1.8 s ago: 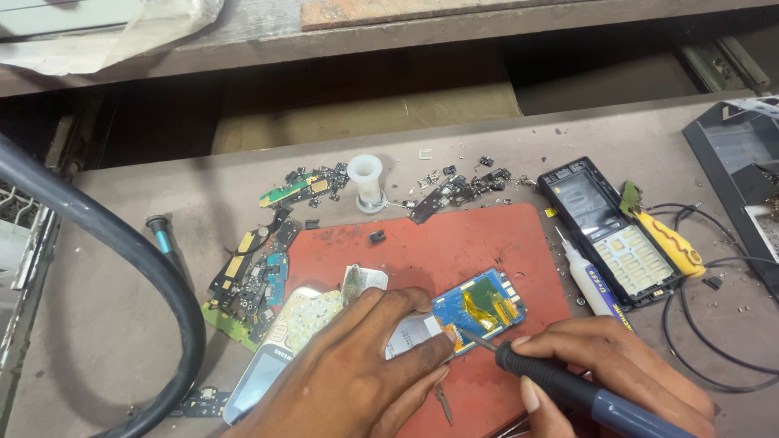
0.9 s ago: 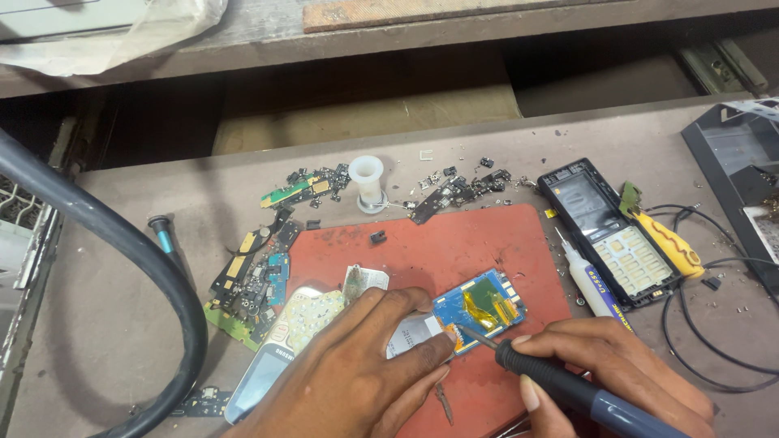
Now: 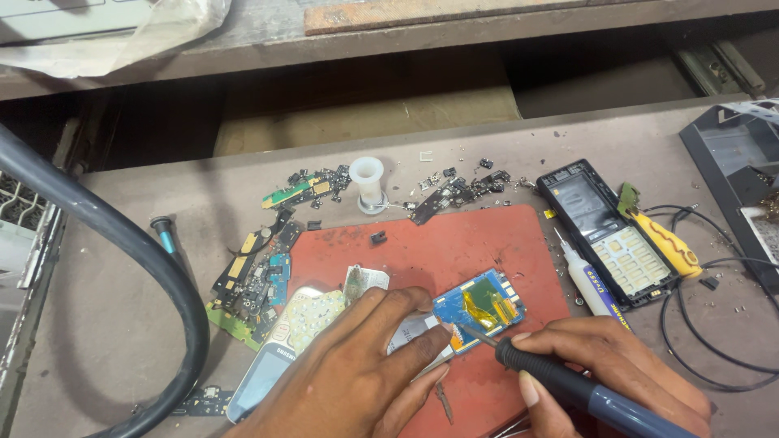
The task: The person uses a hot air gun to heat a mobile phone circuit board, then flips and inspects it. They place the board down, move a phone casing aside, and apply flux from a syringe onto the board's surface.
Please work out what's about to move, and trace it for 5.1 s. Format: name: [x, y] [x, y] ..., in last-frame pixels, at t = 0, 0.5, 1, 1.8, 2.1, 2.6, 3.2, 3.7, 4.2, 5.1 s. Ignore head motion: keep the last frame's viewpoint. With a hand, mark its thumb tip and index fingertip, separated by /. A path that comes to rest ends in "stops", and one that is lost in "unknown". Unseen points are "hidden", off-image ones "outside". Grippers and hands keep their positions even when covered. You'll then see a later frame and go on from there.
blue and black soldering iron: [582, 393] [602, 356] [590, 350] [576, 343] [567, 339] [534, 340] [519, 341] [518, 339] [520, 338] [528, 341]
blue phone circuit board with screen: [449, 321] [445, 323] [436, 320] [440, 315] [441, 313] [435, 315] [430, 320] [427, 321] [428, 323] [432, 327]
left hand: [437, 386]/[442, 335] [434, 381]/[436, 320] [410, 389]/[406, 301] [430, 317]/[430, 300] [439, 311]/[441, 293] [439, 291]/[431, 287] [431, 290]/[426, 292] [423, 292]/[427, 298] [445, 294]/[438, 266] [448, 328]/[459, 307]
right hand: [527, 368]/[528, 342] [560, 335]/[566, 294] [540, 318]/[535, 271] [522, 314]/[518, 268] [517, 312]/[508, 274] [500, 320]/[497, 265] [484, 325]/[486, 276] [481, 327]/[486, 272] [485, 320]/[480, 273] [491, 318]/[489, 275]

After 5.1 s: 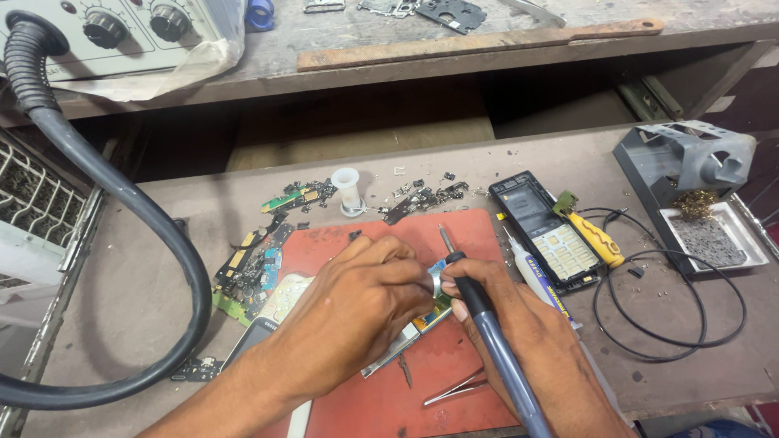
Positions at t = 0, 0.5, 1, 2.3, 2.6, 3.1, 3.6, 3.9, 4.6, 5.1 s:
left hand: [419, 319]/[429, 300] [395, 327]/[420, 311] [400, 333]/[437, 303] [386, 329]/[435, 310] [374, 336]/[425, 316] [381, 330]/[435, 310] [361, 333]/[407, 317] [367, 327]/[424, 295] [348, 331]/[390, 286] [352, 332]/[391, 284]

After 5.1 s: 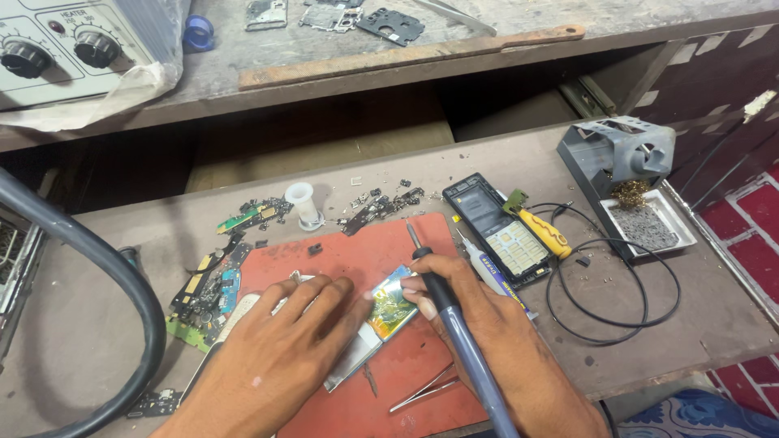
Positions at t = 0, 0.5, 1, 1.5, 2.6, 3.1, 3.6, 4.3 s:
blue and black soldering iron: [460, 330] [460, 330] [461, 330] [461, 328] [463, 330] [463, 330] [463, 330] [524, 316]
left hand: [323, 345]/[358, 293] [345, 354]/[383, 304] [353, 366]/[380, 312] [350, 361]/[379, 308] [334, 407]/[363, 318] [326, 403]/[367, 310] [345, 383]/[363, 298] [383, 324]/[402, 268]
right hand: [428, 308]/[426, 267] [428, 305]/[426, 264] [432, 304]/[427, 269] [426, 301]/[419, 259] [428, 303]/[429, 266] [427, 305]/[424, 262] [426, 309]/[420, 270] [479, 281]/[477, 240]

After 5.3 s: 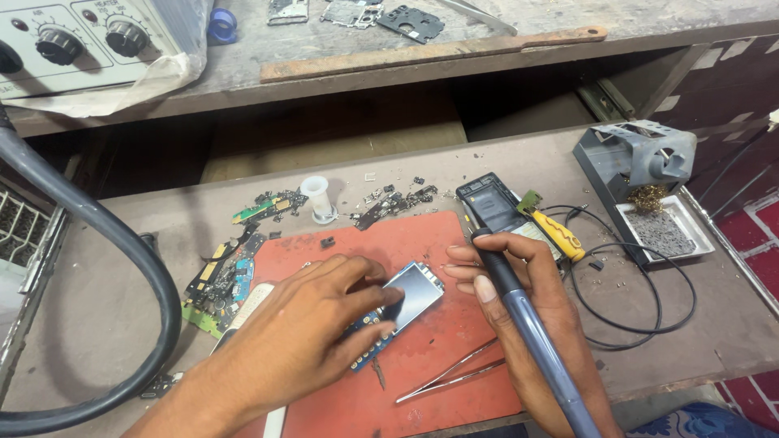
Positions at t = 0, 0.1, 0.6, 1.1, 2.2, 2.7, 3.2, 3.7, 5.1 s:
blue and black soldering iron: [528, 320] [528, 319] [520, 320] [518, 322] [515, 319] [525, 320] [528, 319] [536, 315] [549, 297]
blue phone circuit board with screen: [392, 314] [391, 313] [392, 311] [394, 311] [397, 313] [394, 317] [399, 323] [402, 328] [419, 320]
left hand: [375, 335]/[387, 301] [402, 341]/[394, 275] [420, 320]/[397, 251] [421, 331]/[395, 286] [420, 320]/[402, 263] [407, 321]/[391, 266] [419, 325]/[390, 285] [395, 300]/[386, 269] [408, 319]/[411, 317]
right hand: [483, 281]/[481, 243] [481, 280]/[479, 242] [476, 283]/[474, 247] [471, 283]/[469, 247] [467, 294]/[472, 249] [461, 308]/[467, 271] [459, 310]/[472, 281] [467, 299]/[478, 264] [476, 264]/[493, 233]

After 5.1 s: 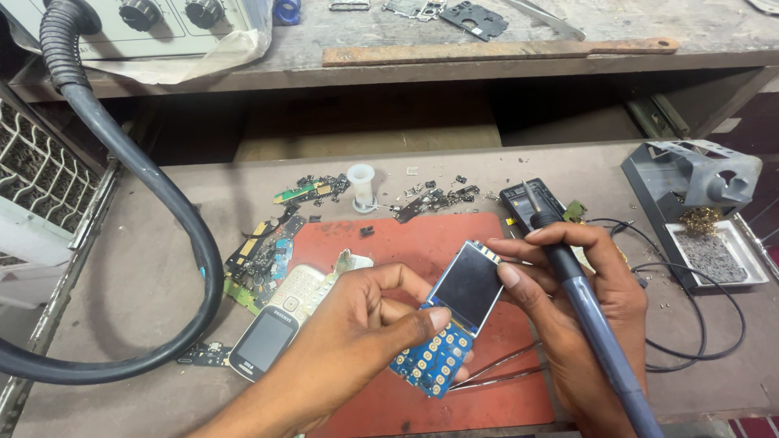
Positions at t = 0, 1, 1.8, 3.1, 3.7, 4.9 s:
blue and black soldering iron: [587, 310] [614, 311] [595, 302] stops
blue phone circuit board with screen: [450, 319] [477, 309] [473, 290] stops
left hand: [442, 317]/[442, 316] [423, 382]/[437, 319] [420, 361]/[433, 307] [431, 366]/[443, 311] [431, 368]/[439, 314] [428, 357]/[433, 315]
right hand: [512, 270]/[533, 239] [533, 262]/[555, 230] [508, 267]/[545, 223] [516, 271]/[551, 227] stops

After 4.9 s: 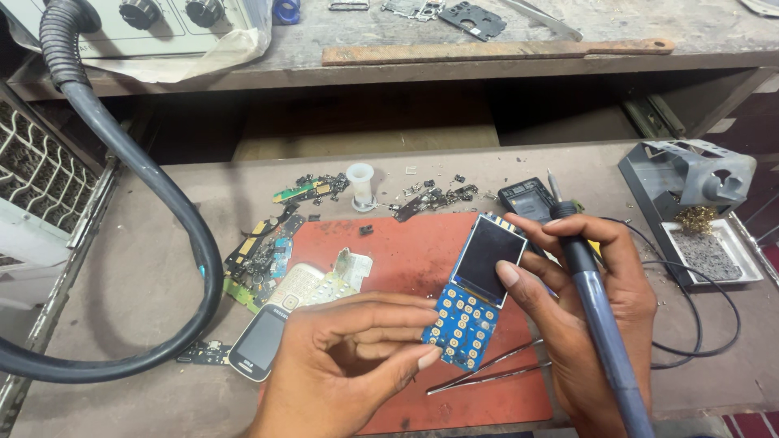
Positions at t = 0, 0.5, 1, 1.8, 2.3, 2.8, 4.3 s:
blue and black soldering iron: [596, 304] [597, 306] [580, 310] [579, 309] [574, 304] [563, 302] [572, 300]
blue phone circuit board with screen: [475, 292] [478, 295] [466, 311] [438, 329] [426, 305] [417, 293] [418, 266]
left hand: [427, 356]/[432, 314] [422, 365]/[439, 327] [434, 332]/[443, 312] [441, 290]/[456, 266] [434, 312]/[460, 252] [425, 297]/[441, 251] [417, 312]/[411, 235]
right hand: [509, 272]/[551, 226] [517, 270]/[548, 227] [507, 273]/[528, 236] [502, 291]/[528, 250] [501, 287]/[522, 247] [493, 295]/[519, 250] [501, 298]/[539, 245]

